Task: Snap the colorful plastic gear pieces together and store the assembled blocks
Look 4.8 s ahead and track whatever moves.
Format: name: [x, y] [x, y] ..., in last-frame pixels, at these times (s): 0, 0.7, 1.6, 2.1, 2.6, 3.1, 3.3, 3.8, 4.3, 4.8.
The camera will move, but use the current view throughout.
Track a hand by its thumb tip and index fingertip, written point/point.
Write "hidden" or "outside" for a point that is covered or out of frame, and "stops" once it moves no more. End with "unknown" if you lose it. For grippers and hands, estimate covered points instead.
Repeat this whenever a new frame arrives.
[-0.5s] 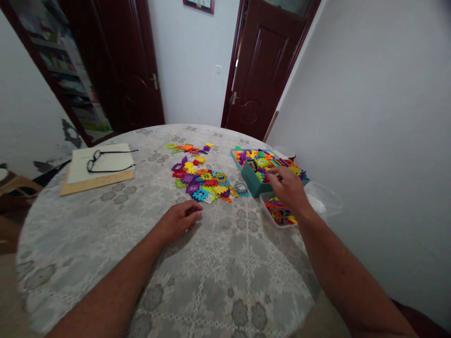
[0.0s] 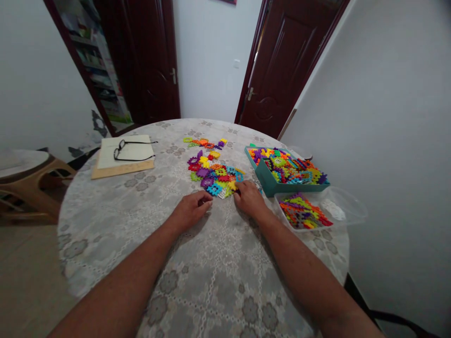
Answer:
stack of purple and yellow gear pieces: [233, 189] [212, 204] [219, 213] [218, 213] [218, 215] [217, 212] stops
gray square plastic piece: [256, 186] [256, 186] [246, 184] [225, 202] [226, 203] [219, 204] hidden hidden hidden hidden
light blue square frame piece: [255, 191] [255, 191] [255, 191] [255, 191] [255, 191] [255, 191] [245, 190] [247, 198] [246, 201] [227, 201]
left hand: [212, 203]/[213, 202] [215, 207]/[217, 198] [212, 214]/[214, 214] [213, 215]/[220, 199] [211, 215]/[215, 213] [210, 214]/[218, 205] [212, 215]/[217, 209] stops
right hand: [236, 193]/[234, 186] [219, 206]/[213, 195] [244, 187]/[244, 181] [228, 208]/[223, 200] [235, 208]/[222, 197] [232, 206]/[218, 198] [246, 194]/[242, 188] [252, 198]/[253, 197] [247, 199]/[247, 198] [233, 200]/[227, 197]

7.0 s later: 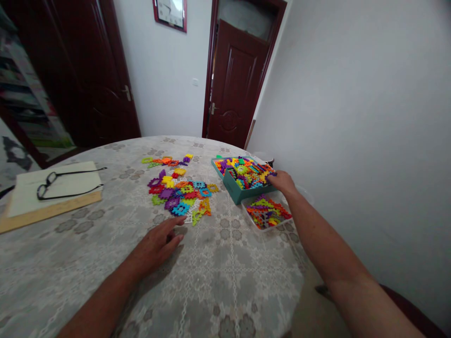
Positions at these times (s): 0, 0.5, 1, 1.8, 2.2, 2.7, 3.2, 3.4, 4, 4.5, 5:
bunch of green and yellow triangle pieces: [200, 209] [200, 209] [197, 214] [201, 215] [201, 209] [239, 199] hidden hidden hidden hidden hidden
purple round gear: hidden hidden hidden hidden hidden hidden hidden hidden [277, 202] [280, 200] [274, 177]
left hand: [181, 234]/[187, 219] [171, 224]/[174, 216] [170, 229]/[175, 221] [182, 231]/[182, 224] [184, 235]/[185, 221] [184, 235]/[185, 226] stops
right hand: [270, 176]/[273, 176] [270, 177]/[272, 173] [202, 212]/[199, 204] [201, 215]/[198, 209] [202, 207]/[203, 200] [241, 196]/[235, 192] [283, 200]/[276, 195] [278, 206]/[273, 201] [277, 206]/[275, 203] [284, 201]/[284, 202] [280, 175]/[278, 173]

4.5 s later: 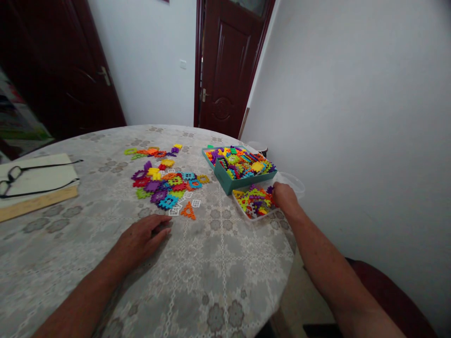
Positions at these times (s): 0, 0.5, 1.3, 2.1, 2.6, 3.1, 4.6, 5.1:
purple round gear: [271, 190] [265, 166] hidden [258, 173] stops
orange triangle piece: [188, 211] [188, 211] [188, 211] [183, 220] [169, 218] [204, 195] hidden hidden
left hand: [170, 229]/[171, 222] [170, 229]/[172, 221] [168, 232]/[172, 223] [167, 233]/[173, 224] [163, 224]/[169, 222] [161, 219]/[165, 218] [135, 163]/[129, 155] unknown
right hand: [275, 190]/[275, 191] [271, 164]/[269, 163] [245, 179]/[241, 178] [192, 221]/[190, 218] [178, 219]/[176, 220] [212, 197]/[208, 194] [182, 231]/[176, 220] [186, 235]/[178, 221]

